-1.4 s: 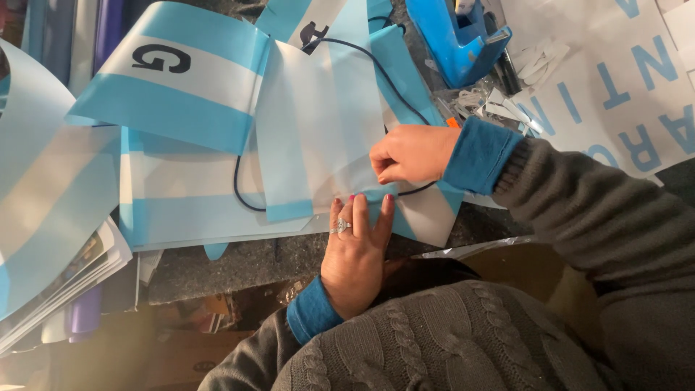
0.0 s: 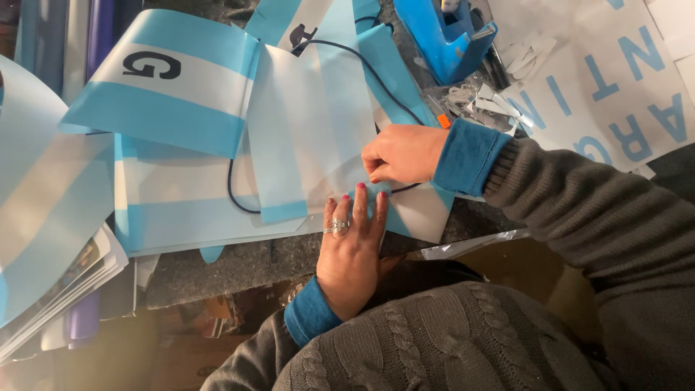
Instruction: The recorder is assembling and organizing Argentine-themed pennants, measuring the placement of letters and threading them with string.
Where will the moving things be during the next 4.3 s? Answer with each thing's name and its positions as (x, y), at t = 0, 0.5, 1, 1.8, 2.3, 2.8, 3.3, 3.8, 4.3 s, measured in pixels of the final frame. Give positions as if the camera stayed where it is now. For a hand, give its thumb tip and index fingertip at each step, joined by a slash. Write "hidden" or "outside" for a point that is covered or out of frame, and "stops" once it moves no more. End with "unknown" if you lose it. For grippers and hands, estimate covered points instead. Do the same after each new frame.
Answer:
light blue and white striped pennant: (311, 133) (310, 134) (318, 131) (316, 121) (329, 98) (323, 94) (338, 135) (330, 134) (333, 138)
dark cord: (393, 98) (393, 98) (400, 102) (387, 106) (397, 103) (388, 71) (373, 92) (367, 74) (364, 76)
left hand: (405, 246)/(380, 192) (404, 256)/(379, 192) (416, 257)/(369, 194) (369, 197)/(371, 185) (373, 159)/(369, 163) (364, 133)/(361, 136) (347, 143)/(352, 133) (348, 112)/(351, 118) (345, 104)/(345, 109)
right hand: (374, 180)/(376, 172) (382, 189)/(400, 170) (417, 192)/(420, 184) (428, 189)/(429, 181) (447, 111)/(432, 112) (388, 146)/(379, 106) (399, 66)/(393, 49) (366, 123)/(363, 121) (364, 121)/(358, 116)

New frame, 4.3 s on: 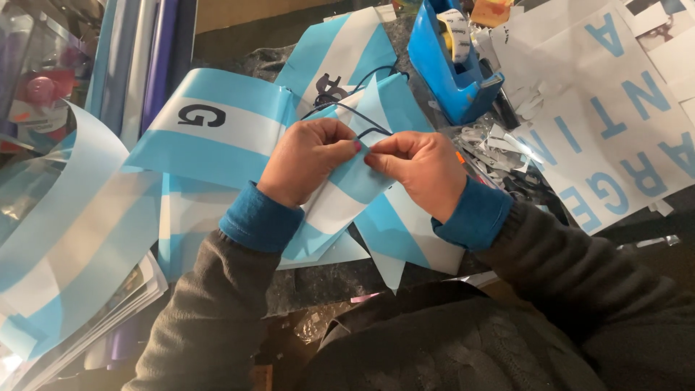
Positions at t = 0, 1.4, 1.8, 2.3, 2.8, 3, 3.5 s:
light blue and white striped pennant: (345, 176) (347, 178) (346, 180) (343, 160) (342, 170) (356, 168) (358, 168)
dark cord: (371, 122) (369, 113) (363, 119) (373, 119) (375, 138) (388, 114) (408, 137)
left hand: (355, 147)/(355, 151) (364, 142)/(367, 144) (361, 142)/(364, 141) (329, 203)/(326, 197) (326, 238)/(317, 205) (337, 249)/(321, 222) (348, 256)/(342, 257)
right hand: (372, 161)/(367, 156) (375, 138)/(374, 140) (370, 150)/(379, 149) (404, 143)/(427, 119) (401, 195)/(402, 186) (421, 209)/(418, 203) (410, 236)/(381, 221)

